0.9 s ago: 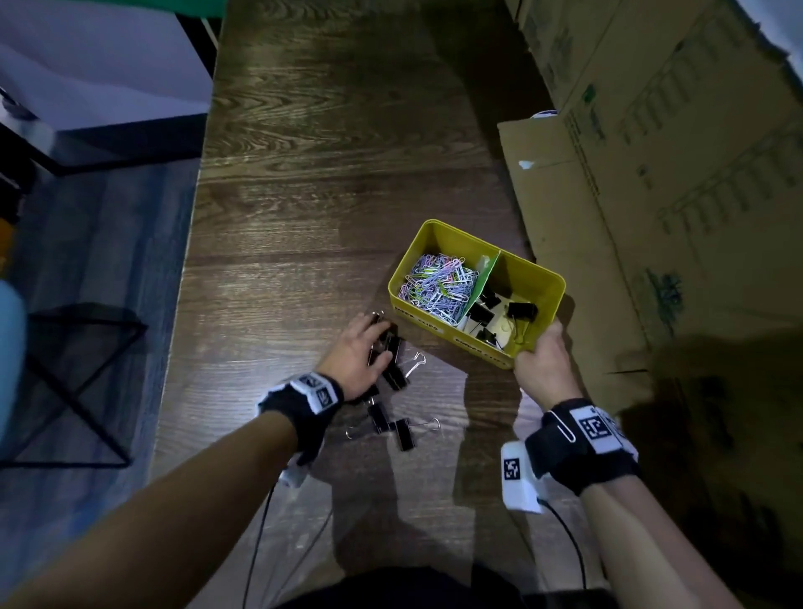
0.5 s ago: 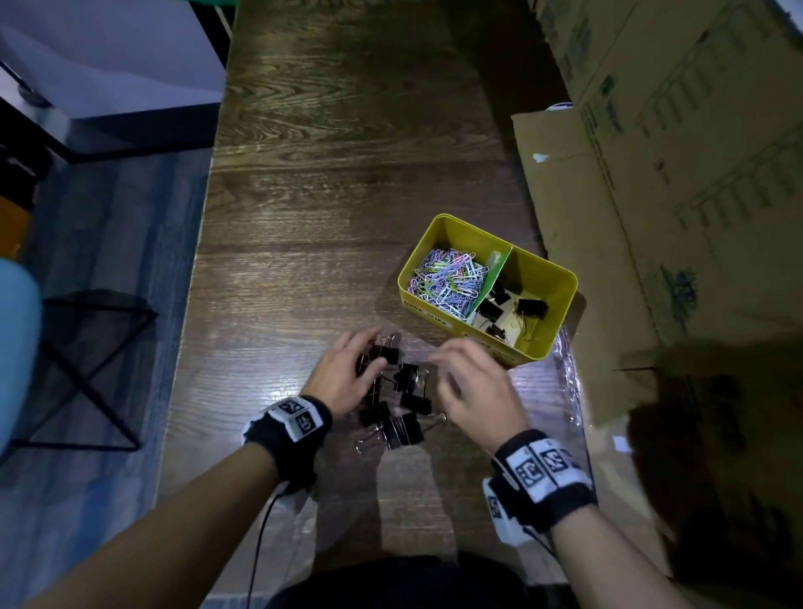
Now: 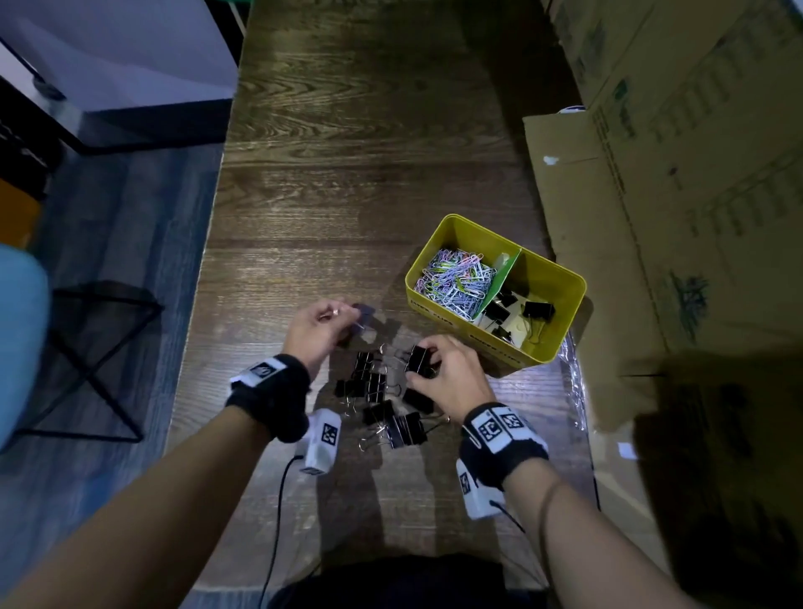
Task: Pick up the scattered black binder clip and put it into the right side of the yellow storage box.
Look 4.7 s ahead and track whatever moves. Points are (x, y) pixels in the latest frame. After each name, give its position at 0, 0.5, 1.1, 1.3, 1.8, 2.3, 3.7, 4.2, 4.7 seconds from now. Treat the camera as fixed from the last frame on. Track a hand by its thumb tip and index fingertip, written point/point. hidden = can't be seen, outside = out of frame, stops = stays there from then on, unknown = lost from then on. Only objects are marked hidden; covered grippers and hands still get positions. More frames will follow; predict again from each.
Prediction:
bunch of black binder clips: (358, 316) (363, 358) (350, 348) (354, 337) (520, 311) (505, 317) stops
bunch of black binder clips: (422, 363) (437, 371) (426, 377) (442, 361) (555, 295) (523, 311) stops
small bunch of black binder clips: (371, 387) (371, 387) (371, 387) (371, 387) hidden hidden (381, 391) (372, 375) (319, 355)
bunch of large black binder clips: (399, 427) (399, 427) (399, 427) (399, 427) (399, 427) (399, 427) (387, 426) (387, 427) (380, 418)
left hand: (354, 315)/(351, 317) (356, 373)/(373, 335) (349, 356)/(331, 346) (355, 341)/(345, 312) (540, 273)/(544, 280) (490, 283)/(492, 286) (381, 379)/(375, 358) (377, 386)/(375, 361) (327, 341)/(322, 346)
right hand: (408, 373)/(417, 345) (424, 386)/(410, 365) (407, 392)/(407, 376) (433, 352)/(423, 349) (564, 270)/(539, 269) (519, 283)/(519, 269) (395, 444)/(402, 408) (393, 448)/(395, 422) (386, 434)/(389, 412)

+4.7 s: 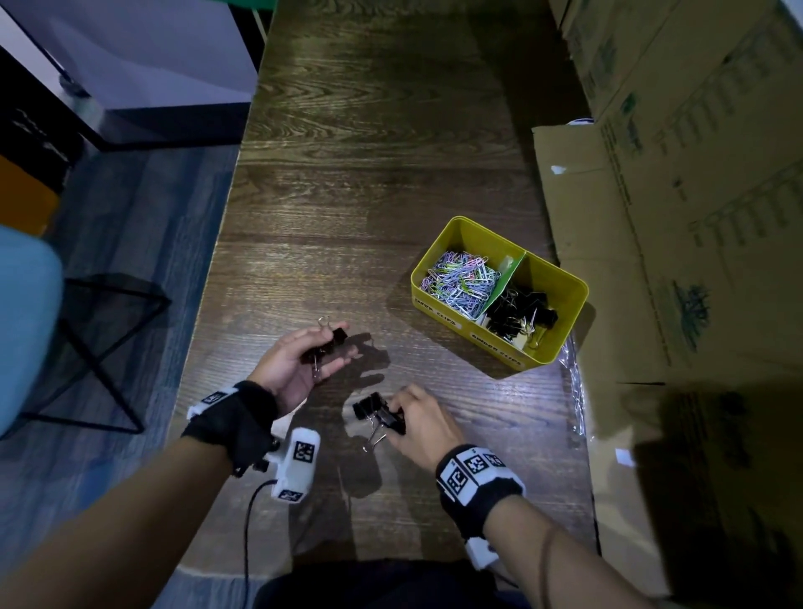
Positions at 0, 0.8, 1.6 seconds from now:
small bunch of black binder clips: (324, 347) (366, 402) (419, 332)
bunch of large black binder clips: (380, 413) (448, 379) (564, 307)
left hand: (332, 333)/(327, 337) (359, 423)/(353, 404) (431, 313)/(439, 304)
right hand: (385, 429)/(389, 407) (437, 355)/(427, 355) (576, 274)/(559, 264)

